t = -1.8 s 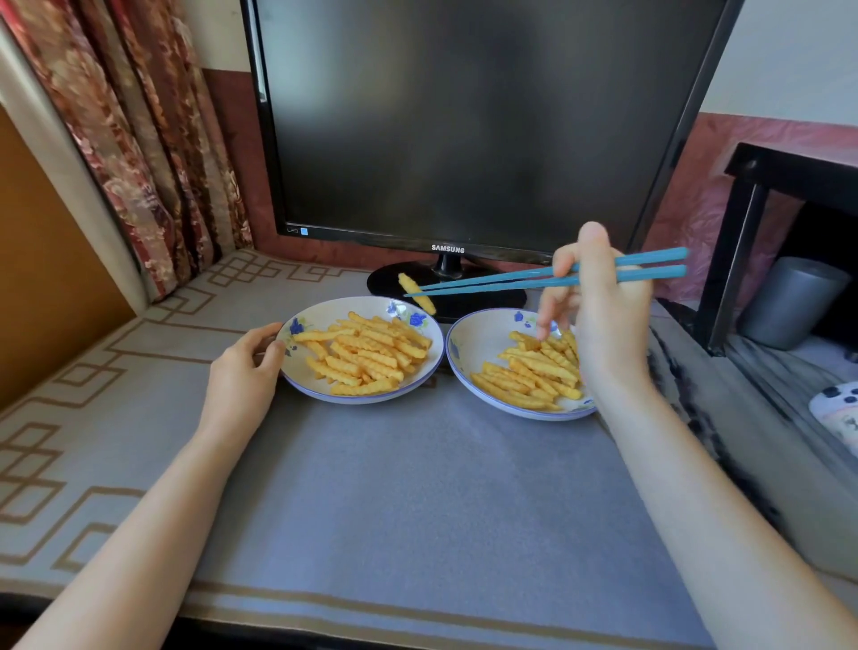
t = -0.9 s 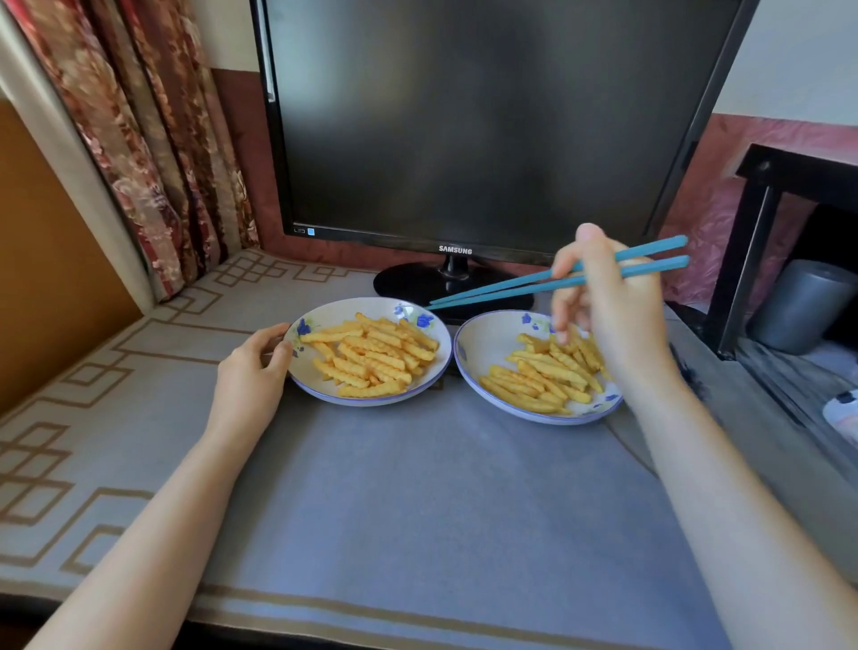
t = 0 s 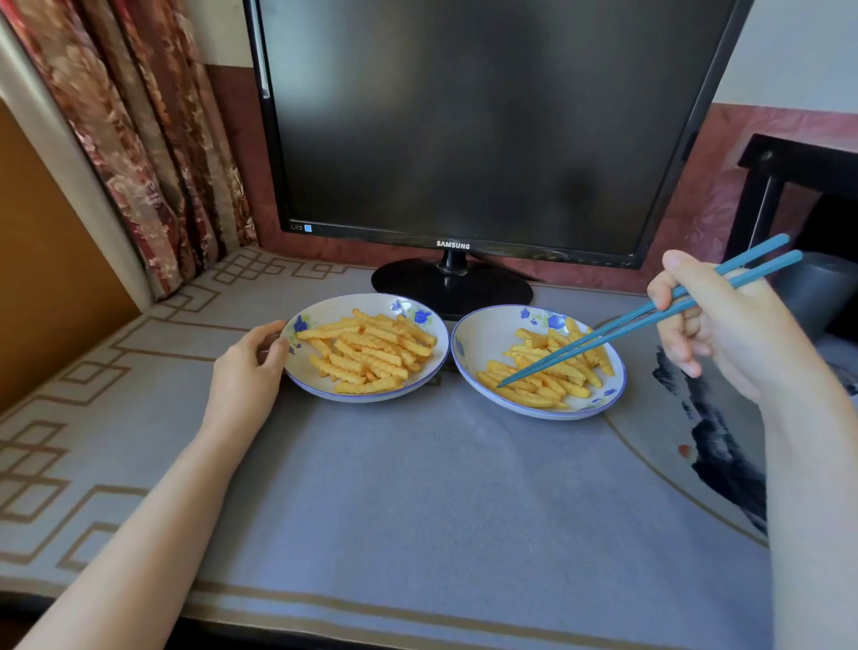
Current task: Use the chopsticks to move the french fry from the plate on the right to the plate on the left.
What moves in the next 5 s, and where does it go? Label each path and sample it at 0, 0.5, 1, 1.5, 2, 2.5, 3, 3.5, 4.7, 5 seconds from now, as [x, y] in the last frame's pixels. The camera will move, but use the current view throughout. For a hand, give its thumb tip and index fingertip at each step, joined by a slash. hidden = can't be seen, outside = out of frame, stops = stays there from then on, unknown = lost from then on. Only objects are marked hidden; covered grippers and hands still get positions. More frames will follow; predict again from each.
blue chopsticks: [646, 316] [636, 315] [514, 311] [462, 335] [466, 355] [452, 358] [543, 310] [643, 313] [528, 318] [509, 331]
long crinkle-cut french fry: [503, 390] [496, 383] [364, 336] [346, 360] [333, 366] [330, 366] [329, 374] stops
crinkle-cut french fry: hidden hidden hidden hidden hidden hidden [506, 382] [506, 382] [382, 367] [380, 371]
right hand: [667, 253]/[659, 304] [659, 249]/[651, 301] [569, 260]/[549, 304] [499, 291]/[477, 337] [478, 308]/[469, 359] [460, 315]/[453, 364] [570, 252]/[551, 306] [657, 250]/[646, 303] [557, 262]/[544, 316] [531, 273]/[515, 331]

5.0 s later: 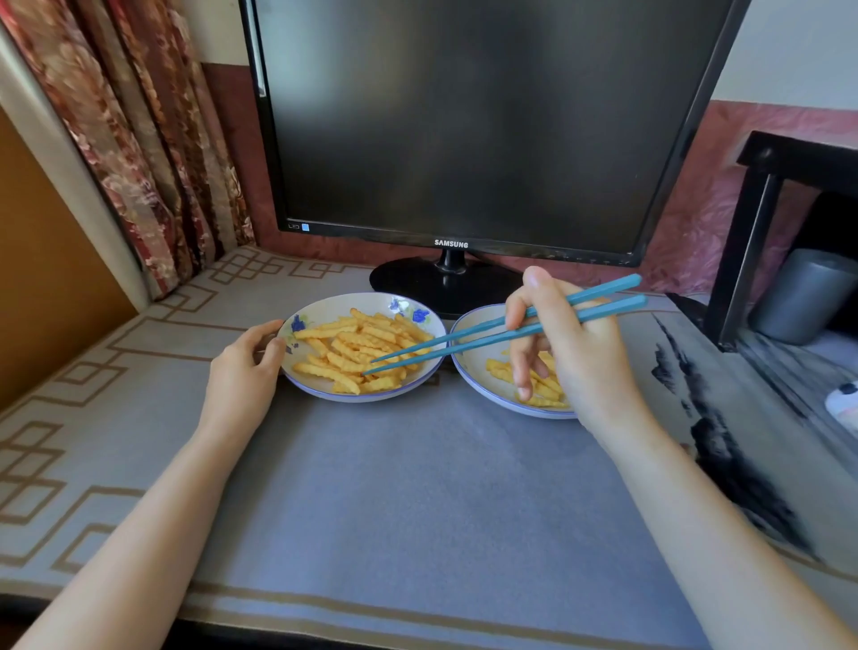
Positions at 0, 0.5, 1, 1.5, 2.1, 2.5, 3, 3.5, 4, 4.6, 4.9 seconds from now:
blue chopsticks: [507, 330] [636, 302] [672, 302] [633, 308] [571, 288] [489, 315] [601, 296] [648, 319] [634, 299] [631, 291] [617, 268]
short crinkle-cut french fry: hidden [508, 370] [507, 369] [504, 369] [428, 299] [406, 320] stops
pair of crinkle-cut french fries: hidden hidden hidden hidden [505, 381] [505, 381] [505, 381] [504, 381] [493, 359] [483, 336] [456, 296]
right hand: [529, 272]/[513, 330] [656, 241]/[640, 294] [683, 240]/[671, 295] [642, 251]/[628, 303] [613, 239]/[582, 288] [509, 279]/[489, 319] [629, 244]/[611, 290] [662, 254]/[654, 307] [666, 234]/[647, 289] [674, 234]/[647, 284] [671, 216]/[637, 263]

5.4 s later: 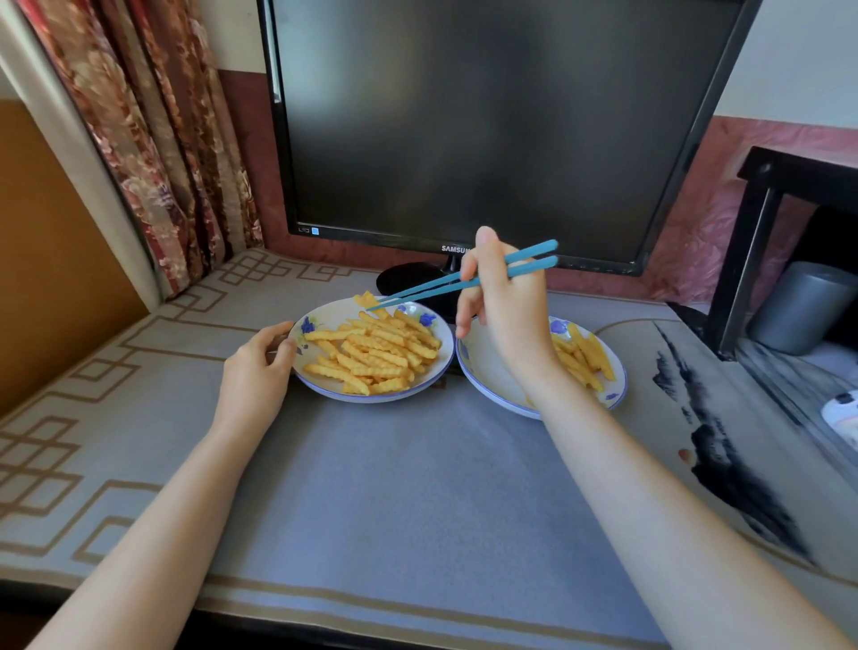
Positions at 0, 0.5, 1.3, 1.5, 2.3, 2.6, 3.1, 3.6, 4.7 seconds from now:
blue chopsticks: [461, 281] [571, 284] [663, 308] [654, 308] [662, 312] [643, 314] [549, 302] [595, 306] [536, 328]
pair of crinkle-cut french fries: [371, 307] [360, 321] stops
long crinkle-cut french fry: hidden hidden hidden hidden [536, 349] [507, 341] [420, 308] [401, 321] [401, 321]
short crinkle-cut french fry: hidden [533, 341] [534, 340] [530, 340] [498, 350] [498, 350] [498, 350] [498, 350] [424, 331]
right hand: [486, 234]/[469, 281] [600, 239]/[579, 281] [701, 255]/[669, 302] [697, 258]/[664, 304] [693, 264]/[667, 306] [670, 263]/[647, 309] [580, 258]/[559, 303] [622, 261]/[602, 306] [558, 285]/[540, 332]

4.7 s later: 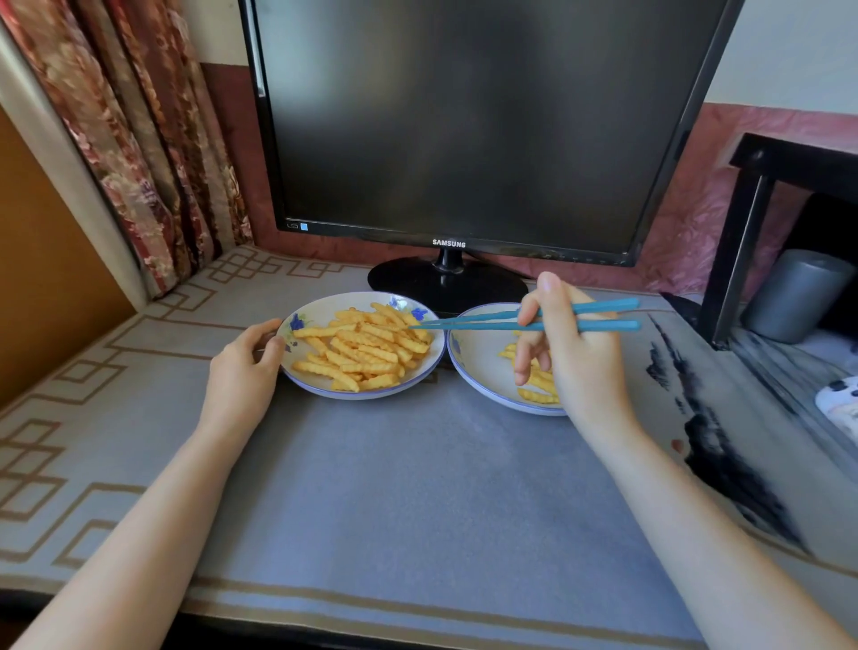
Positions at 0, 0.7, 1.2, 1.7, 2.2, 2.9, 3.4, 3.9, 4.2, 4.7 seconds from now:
blue chopsticks: [526, 320] [646, 298] [661, 293] [581, 262] [409, 298] [635, 297] [671, 308] [652, 304] [597, 311] [628, 314]
curved crinkle-cut french fry: hidden [530, 335] [525, 321] [439, 273] [336, 317] stops
long crinkle-cut french fry: hidden [537, 359] [537, 359] [537, 359] [537, 359] [537, 359] [535, 361] [519, 356] [488, 353] [493, 362]
right hand: [547, 276]/[529, 323] [668, 249]/[642, 293] [700, 237]/[664, 288] [620, 215]/[588, 262] [420, 249]/[407, 294] [657, 252]/[644, 291] [690, 251]/[673, 301] [679, 241]/[660, 296] [618, 258]/[603, 307] [649, 251]/[633, 304]

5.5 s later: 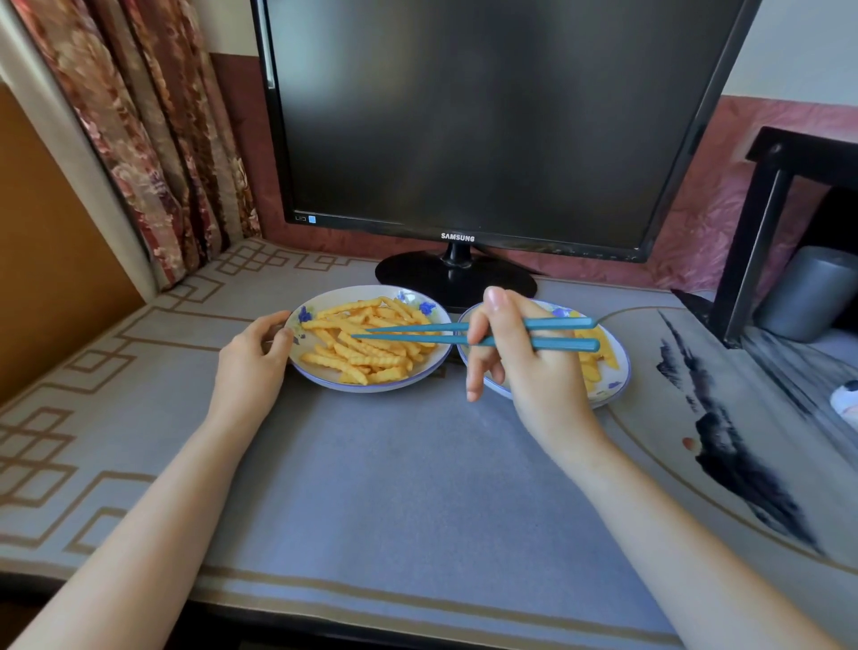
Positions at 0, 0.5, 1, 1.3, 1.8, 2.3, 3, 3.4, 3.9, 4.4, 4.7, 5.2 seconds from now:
blue chopsticks: [475, 334] [633, 290] [684, 303] [687, 294] [612, 286] [493, 317] [693, 285] [696, 292] [663, 299] [636, 289] [543, 310] [591, 296]
thick crinkle-cut french fry: hidden [542, 353] [542, 355] [538, 345] [452, 297] [382, 321] stops
small french fry piece: hidden hidden hidden hidden hidden hidden [579, 320] [579, 321] [577, 328] [487, 288] [404, 313] hidden
right hand: [492, 290]/[476, 340] [658, 240]/[632, 286] [703, 243]/[682, 292] [710, 232]/[684, 287] [660, 234]/[627, 288] [519, 275]/[501, 321] [721, 242]/[692, 281] [722, 239]/[690, 288] [680, 248]/[652, 299] [676, 246]/[645, 289] [587, 264]/[560, 313] [624, 248]/[601, 298]

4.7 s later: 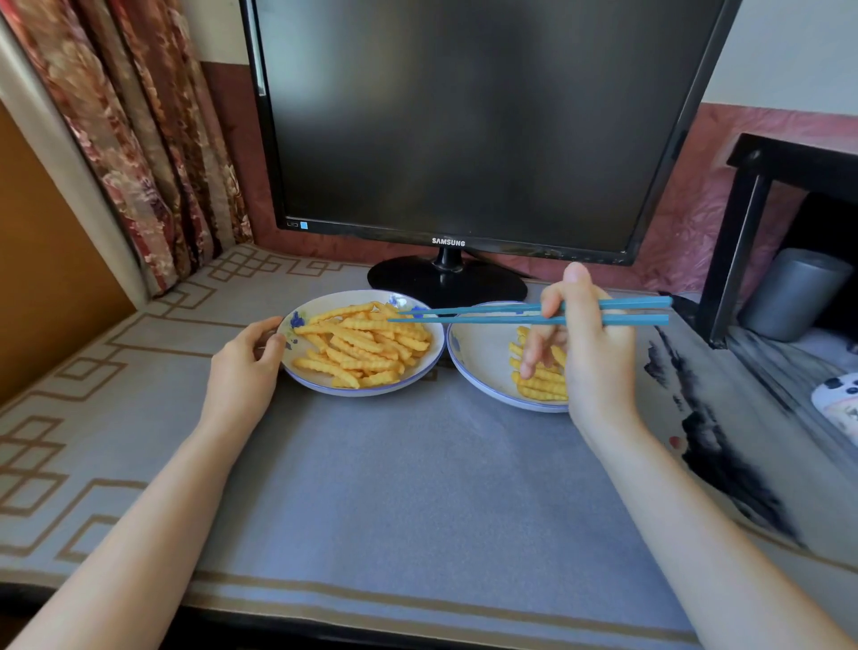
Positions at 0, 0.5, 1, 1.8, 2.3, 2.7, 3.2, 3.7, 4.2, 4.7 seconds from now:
blue chopsticks: [531, 314] [577, 299] [664, 296] [653, 286] [520, 323] [543, 311] [639, 301] [637, 306] [643, 290] [553, 293]
small french fry piece: hidden [550, 332] [550, 334] [511, 293] [412, 327] [413, 332] [413, 332] [413, 332] [413, 332] hidden
thin crinkle-cut french fry: hidden hidden hidden hidden hidden hidden [534, 345] [534, 347] [505, 311] [414, 292]
right hand: [572, 268]/[547, 316] [608, 252]/[586, 301] [685, 244]/[654, 292] [691, 238]/[655, 288] [544, 282]/[523, 326] [571, 270]/[547, 313] [657, 252]/[630, 297] [655, 258]/[631, 303] [680, 246]/[647, 290] [595, 253]/[567, 296]

